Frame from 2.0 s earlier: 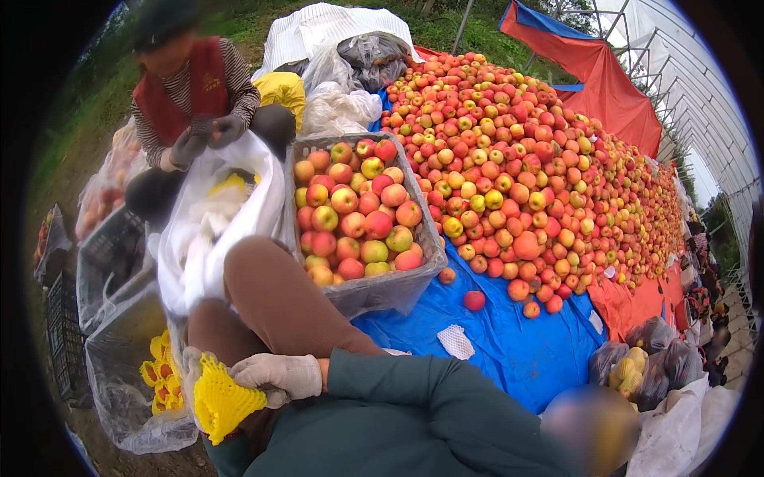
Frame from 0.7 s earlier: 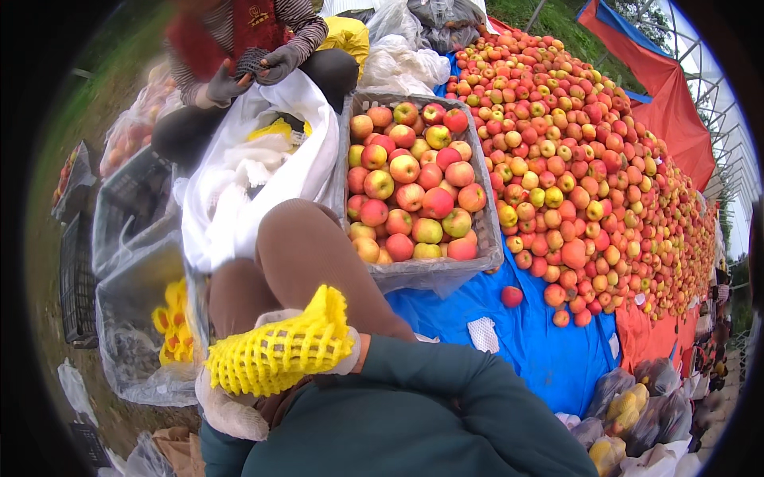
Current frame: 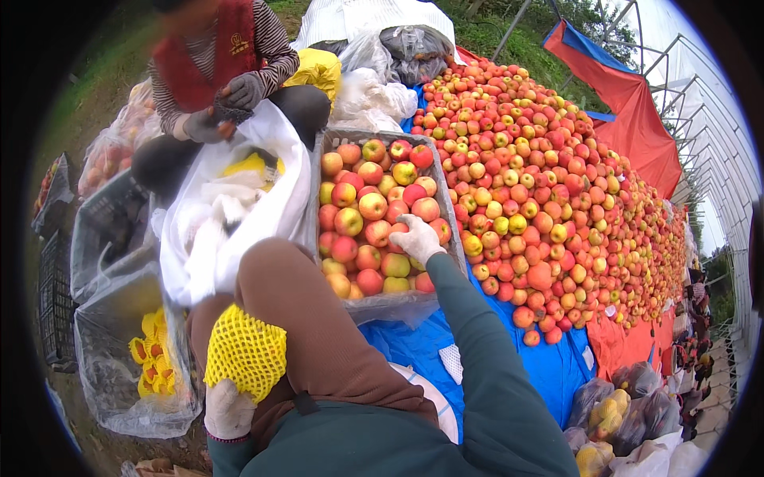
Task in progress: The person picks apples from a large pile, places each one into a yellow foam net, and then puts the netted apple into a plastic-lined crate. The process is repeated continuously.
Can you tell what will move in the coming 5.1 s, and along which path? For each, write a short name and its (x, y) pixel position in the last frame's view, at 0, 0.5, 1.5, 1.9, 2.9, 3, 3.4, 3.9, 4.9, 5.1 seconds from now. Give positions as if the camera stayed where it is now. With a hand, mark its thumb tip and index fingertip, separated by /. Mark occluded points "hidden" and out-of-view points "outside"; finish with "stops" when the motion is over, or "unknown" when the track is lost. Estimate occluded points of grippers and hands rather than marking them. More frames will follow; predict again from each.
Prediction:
yellow foam net: (246, 352) (236, 321) (240, 375) (237, 359) (203, 364) (202, 367) (146, 342) (131, 327) (133, 336) (133, 336)
red apple: (400, 236) (285, 301) (254, 408) (237, 386) (201, 362) (200, 363) (145, 340) (131, 328) hidden hidden
left hand: (228, 388)/(230, 347) (299, 341)/(250, 291) (221, 431)/(239, 369) (224, 403)/(226, 351) (208, 374)/(182, 343) (204, 378)/(178, 348) (155, 348)/(138, 322) (133, 328)/(121, 324) (221, 338)/(222, 325) (232, 311)/(226, 288)
right hand: (394, 237)/(401, 218) (299, 269)/(275, 259) (246, 380)/(233, 382) (261, 333)/(258, 323) (228, 358)/(216, 336) (228, 352)/(219, 341) (213, 331)/(204, 322) (212, 375)/(206, 367) (228, 187)/(231, 186) (268, 193)/(270, 188)

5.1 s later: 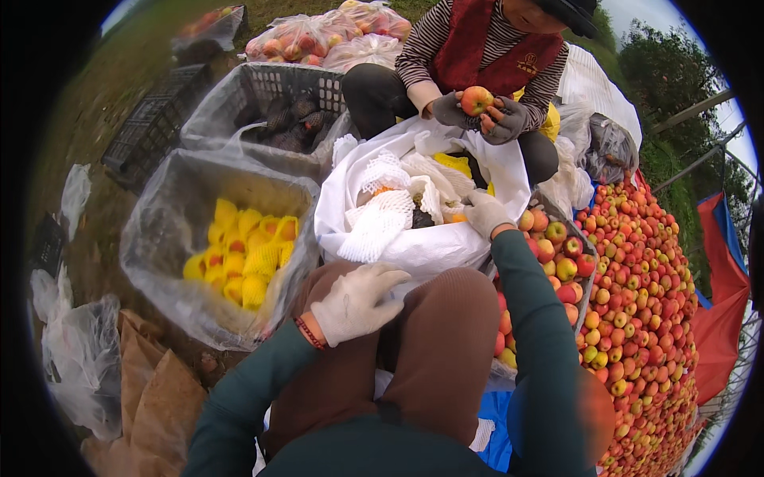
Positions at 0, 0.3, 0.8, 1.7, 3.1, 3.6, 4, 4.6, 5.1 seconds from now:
yellow foam net: hidden hidden hidden (405, 244) (398, 289) (414, 346) (414, 366) (421, 352) (383, 340)
left hand: (394, 303)/(402, 279) (379, 232)/(386, 215) (400, 250)/(401, 249) (396, 265)/(390, 266) (361, 276)/(376, 253) (397, 358)/(408, 334) (363, 347)/(394, 330) (404, 372)/(426, 359) (365, 334)/(369, 315)
right hand: (465, 206)/(466, 202) (473, 253)/(476, 242) (454, 230)/(459, 227) (405, 255)/(408, 251) (480, 250)/(469, 227) (433, 334)/(415, 313) (457, 331)/(429, 312) (439, 319)/(426, 306) (408, 360)/(406, 316)

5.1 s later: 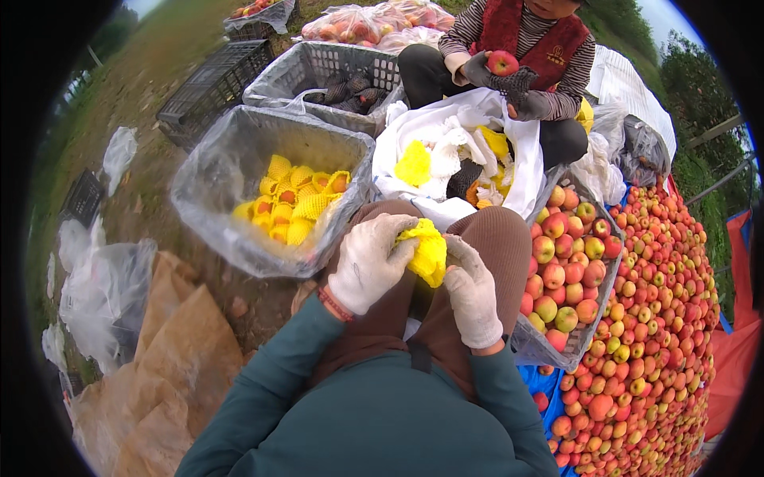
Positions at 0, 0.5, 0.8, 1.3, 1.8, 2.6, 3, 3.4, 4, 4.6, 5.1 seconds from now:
yellow foam net: (424, 250) (431, 259) (432, 266) (441, 314) (427, 295) (454, 305) (450, 260) (444, 247) (454, 243) (411, 204) (405, 251)
red apple: hidden hidden hidden hidden hidden hidden hidden hidden (568, 273) (470, 236) (408, 290)
left hand: (409, 242)/(415, 222) (396, 239)/(427, 231) (377, 239)/(381, 226) (411, 287)/(427, 276) (399, 274)/(406, 263) (439, 326)/(478, 278) (423, 248)/(454, 229) (415, 233)/(439, 222) (471, 301)/(477, 237) (466, 246)/(468, 204) (364, 292)/(421, 258)
right hand: (445, 270)/(446, 238) (467, 259)/(467, 239) (475, 258)/(477, 239) (448, 272)/(442, 253) (468, 274)/(454, 261) (432, 269)/(417, 253) (543, 256)/(543, 247) (491, 284)/(491, 276) (601, 293)/(565, 249) (527, 229)/(506, 207) (452, 247)/(438, 240)

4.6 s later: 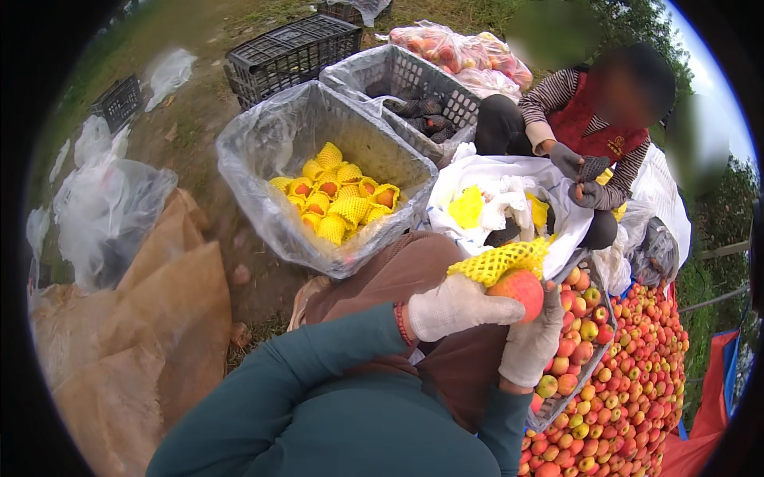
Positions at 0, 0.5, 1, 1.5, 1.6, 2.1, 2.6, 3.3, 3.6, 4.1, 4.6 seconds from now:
yellow foam net: (501, 261) (467, 294) (456, 214) (424, 194) (430, 182) (311, 153) (293, 171) (280, 187) stops
red apple: (516, 296) (453, 327) (441, 225) (419, 199) (425, 191) (306, 155) (288, 175) hidden hidden hidden hidden
yellow foam net: (467, 207) (467, 207) (467, 207) (467, 207) (467, 207) (467, 207) (467, 207) (471, 204) (495, 222) (501, 262) (517, 274)
left hand: (522, 307)/(528, 270) (435, 323)/(481, 305) (441, 228)/(447, 200) (425, 206)/(425, 176) (416, 200)/(420, 174) (311, 149)/(305, 137) (293, 178)/(294, 162) (411, 246)/(423, 242) (457, 227)/(464, 199) (484, 250)/(492, 236) (501, 281)/(503, 259)
right hand: (558, 304)/(546, 280) (495, 300)/(482, 289) (480, 254)/(502, 247) (442, 239)/(451, 239) (461, 222)/(471, 220) (490, 253)/(493, 249) (504, 224)/(508, 213) (476, 193)/(482, 190) (505, 213)/(506, 202) (532, 270)/(539, 246) (526, 298)/(543, 274)

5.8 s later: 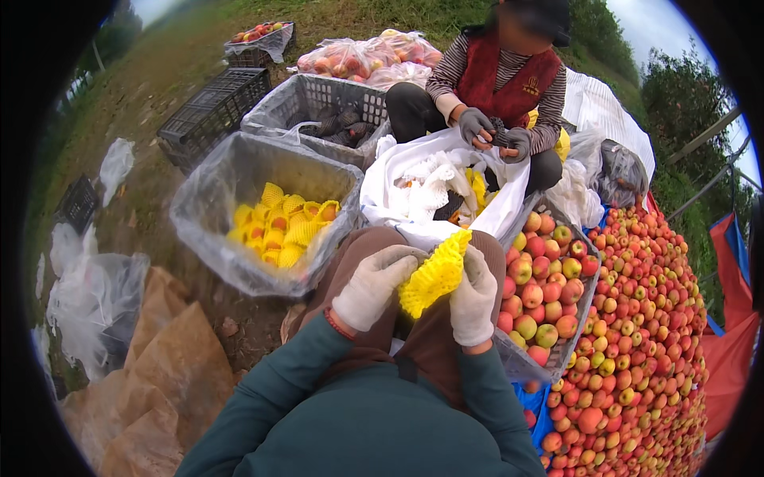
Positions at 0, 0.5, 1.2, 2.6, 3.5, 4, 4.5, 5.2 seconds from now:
yellow foam net: (434, 274) (414, 280) (413, 271) (392, 310) (395, 313) (389, 319) (411, 336) (419, 307)
left hand: (416, 267)/(424, 251) (413, 268)/(423, 257) (396, 284)/(392, 266) (359, 281)/(370, 275) (375, 298)/(389, 284) (376, 299)/(382, 300) (369, 327)/(414, 311) (397, 292)/(441, 279)
right hand: (447, 262)/(448, 246) (428, 272)/(433, 255) (430, 277)/(438, 262) (404, 300)/(377, 296) (426, 288)/(408, 287) (418, 296)/(410, 286) (436, 279)/(417, 276) (427, 296)/(421, 278)

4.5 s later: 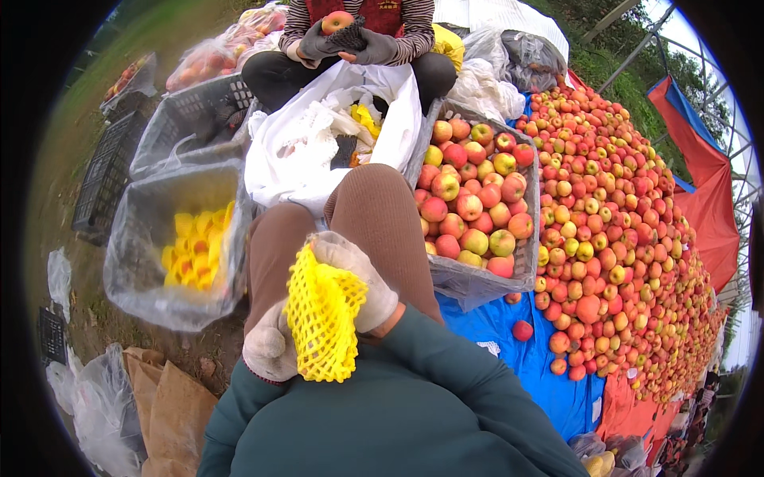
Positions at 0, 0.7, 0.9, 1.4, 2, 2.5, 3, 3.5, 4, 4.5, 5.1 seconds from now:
yellow foam net: (323, 315) (311, 282) (299, 262) (299, 239) (286, 212) (278, 229) (279, 265) (233, 224) (219, 238) (233, 242) (233, 250)
red apple: hidden hidden hidden hidden (397, 225) (294, 252) (269, 283) (232, 237) (215, 239) (225, 242) (232, 255)
left hand: (265, 329)/(319, 286) (248, 290)/(301, 249) (229, 270)/(281, 218) (250, 229)/(298, 204) (344, 260)/(324, 207) (245, 281)/(270, 211) (245, 303)/(264, 253) (234, 243)/(222, 221) (200, 234)/(221, 213) (207, 239)/(225, 218) (225, 251)/(240, 226)
right hand: (321, 244)/(304, 248) (319, 266)/(308, 249) (432, 196)/(427, 186) (441, 255)/(445, 242) (426, 226)/(411, 191) (338, 214)/(327, 199) (306, 247)/(307, 236) (244, 217)/(249, 209) (245, 239)/(225, 212) (265, 236)/(267, 219) (257, 253)/(234, 244)

